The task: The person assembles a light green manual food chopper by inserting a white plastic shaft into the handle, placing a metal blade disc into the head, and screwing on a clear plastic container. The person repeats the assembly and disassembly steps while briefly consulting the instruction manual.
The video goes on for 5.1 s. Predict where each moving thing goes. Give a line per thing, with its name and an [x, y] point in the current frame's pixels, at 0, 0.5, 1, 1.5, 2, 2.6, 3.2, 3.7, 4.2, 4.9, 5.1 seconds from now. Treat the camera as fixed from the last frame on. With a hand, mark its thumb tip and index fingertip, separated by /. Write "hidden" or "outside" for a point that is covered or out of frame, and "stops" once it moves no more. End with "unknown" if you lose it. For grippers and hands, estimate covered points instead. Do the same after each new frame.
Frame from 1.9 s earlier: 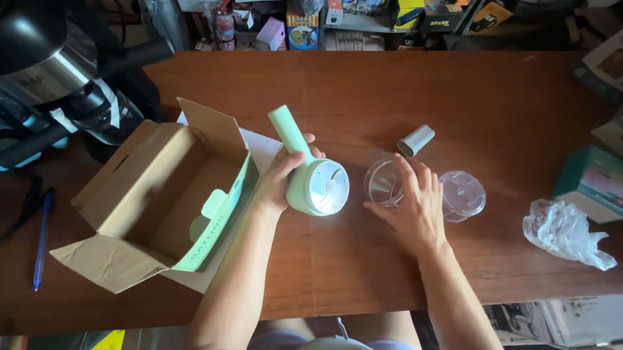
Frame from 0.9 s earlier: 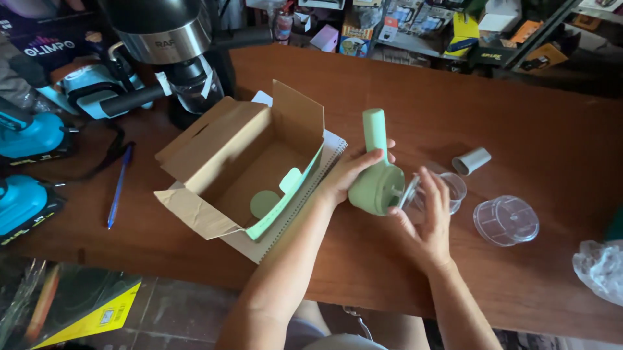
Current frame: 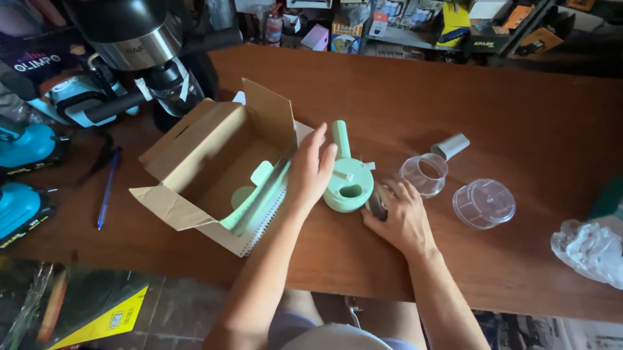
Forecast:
open green cardboard box: [224, 160] [240, 173] [237, 178] [237, 179] [252, 161] [271, 161] stops
left hand: [333, 148]/[325, 125] [258, 166]/[254, 147] [264, 172]/[256, 142] [259, 177]/[255, 148] [229, 172]/[235, 158] [213, 180]/[214, 169] [214, 184]/[216, 176] [217, 186]/[219, 177] stops
right hand: [363, 209]/[373, 184] [379, 200]/[379, 183] stops

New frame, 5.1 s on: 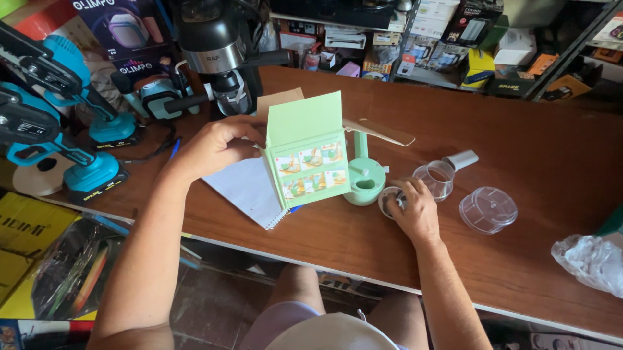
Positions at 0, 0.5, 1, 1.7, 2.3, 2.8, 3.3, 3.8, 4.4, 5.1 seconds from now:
light green food chopper body: [364, 177] [364, 177] [364, 177] [364, 177] [382, 143] [378, 141] [377, 145] [386, 153] [395, 152] [457, 144]
open green cardboard box: [303, 151] [303, 151] [286, 131] [276, 128] stops
left hand: [262, 154]/[265, 145] [263, 154]/[266, 144] [253, 146]/[254, 139] [346, 158]/[349, 127] [376, 135]/[372, 126] [342, 123]/[384, 151] [393, 160]/[385, 123] [389, 163]/[386, 138] [385, 161]/[385, 150] [373, 144]/[382, 160]
right hand: [390, 195]/[391, 182] [390, 194]/[390, 182] [390, 195]/[391, 181] [383, 196]/[394, 172] [396, 181]/[426, 145] [396, 158]/[403, 135] [387, 168]/[400, 155] [386, 166]/[380, 187] [397, 165]/[381, 181] [463, 155]/[436, 171]

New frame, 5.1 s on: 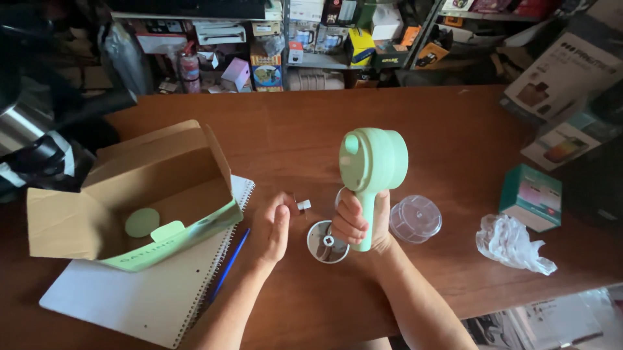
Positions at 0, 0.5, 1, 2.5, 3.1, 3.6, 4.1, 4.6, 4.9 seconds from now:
light green food chopper body: [373, 167] [331, 189] [321, 187] [274, 186] [281, 187] [292, 182] stops
white plastic shaft with curved blades: [303, 205] [303, 205] [303, 205] [303, 205] [309, 202] [316, 184] [320, 185] [324, 188] [333, 185]
left hand: [282, 204]/[298, 213] [319, 226]/[306, 192] [298, 208]/[306, 187] [276, 186]/[273, 181] [283, 188]/[266, 176] [308, 200]/[270, 170] [310, 201]/[265, 170] [311, 201]/[266, 169] [304, 199]/[266, 171]
right hand: [385, 188]/[361, 211] [349, 202]/[335, 237] [337, 206]/[316, 231] [322, 193]/[317, 183] [311, 212]/[308, 201] [329, 194]/[322, 180] [329, 192]/[326, 183] [326, 192]/[326, 174] [325, 190]/[327, 171]

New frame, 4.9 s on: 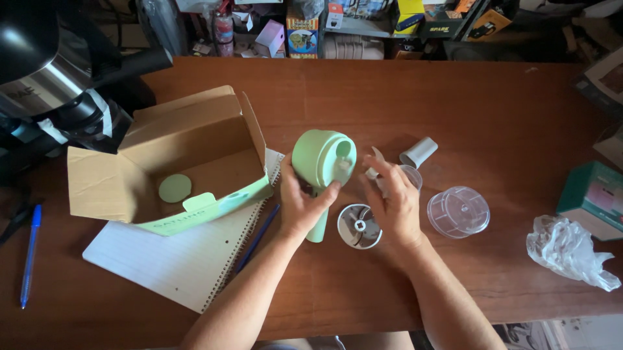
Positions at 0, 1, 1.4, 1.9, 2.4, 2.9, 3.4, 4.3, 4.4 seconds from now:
left hand: [337, 185]/[298, 150] [340, 185]/[301, 151] [340, 186]/[300, 151] [342, 187]/[298, 148] [344, 188]/[301, 150] [344, 188]/[300, 151] [342, 183]/[297, 147] [343, 190]/[311, 157] [345, 190]/[315, 156]
right hand: [361, 178]/[366, 156] [364, 180]/[371, 160] [364, 183]/[371, 171] [361, 177]/[367, 164] [361, 180]/[366, 168] stops

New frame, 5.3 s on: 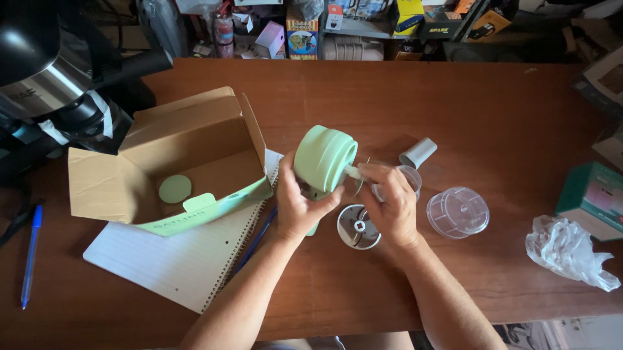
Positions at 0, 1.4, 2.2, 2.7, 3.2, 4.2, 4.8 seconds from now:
light green food chopper body: [324, 161] [331, 164] [334, 166] [333, 165] [312, 156] [339, 169] [337, 168]
white plastic shaft with curved blades: [355, 173] [361, 176] [364, 176] [362, 175] [348, 195] [358, 190] [357, 190]
left hand: [342, 187]/[297, 149] [345, 187]/[307, 153] [344, 188]/[309, 154] [345, 188]/[307, 153] [330, 179]/[285, 145] [352, 194]/[314, 156] [347, 196]/[309, 155]
right hand: [360, 180]/[361, 171] [360, 179]/[365, 170] [360, 170]/[362, 174] [367, 171]/[368, 173] [342, 202]/[346, 186] [351, 175]/[349, 194] [354, 184]/[361, 182]

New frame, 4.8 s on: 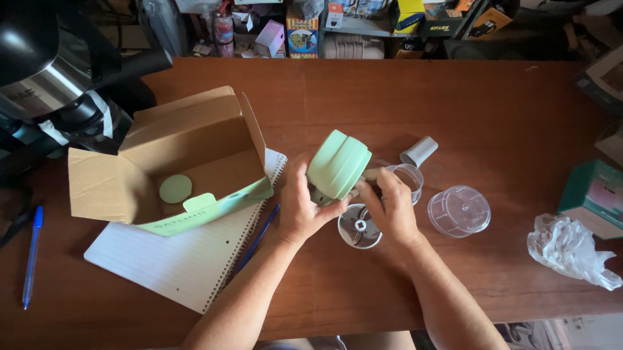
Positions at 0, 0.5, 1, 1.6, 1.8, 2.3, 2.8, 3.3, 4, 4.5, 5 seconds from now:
light green food chopper body: [338, 167] [338, 166] [338, 167] [324, 163] [318, 161] [316, 161] [319, 162] [320, 163] [328, 169] stops
white plastic shaft with curved blades: [358, 189] [359, 188] [356, 190] [345, 193] [341, 194] [347, 196] [360, 182] [355, 188] [360, 181] [362, 181] [372, 173]
left hand: [348, 195]/[310, 154] [353, 195]/[310, 152] [350, 194]/[311, 153] [336, 182]/[306, 147] [319, 167]/[299, 146] [311, 167]/[296, 145] [314, 168]/[302, 147] [318, 170]/[305, 150] [325, 174]/[310, 152] stops
right hand: [355, 183]/[362, 181] [355, 184]/[363, 180] [357, 180]/[356, 186] [370, 175]/[357, 180] [363, 175]/[355, 172] [344, 201]/[342, 190] [354, 191]/[358, 176] [346, 197]/[350, 187] [367, 181]/[364, 172] [368, 185]/[363, 175] [380, 176]/[374, 152]

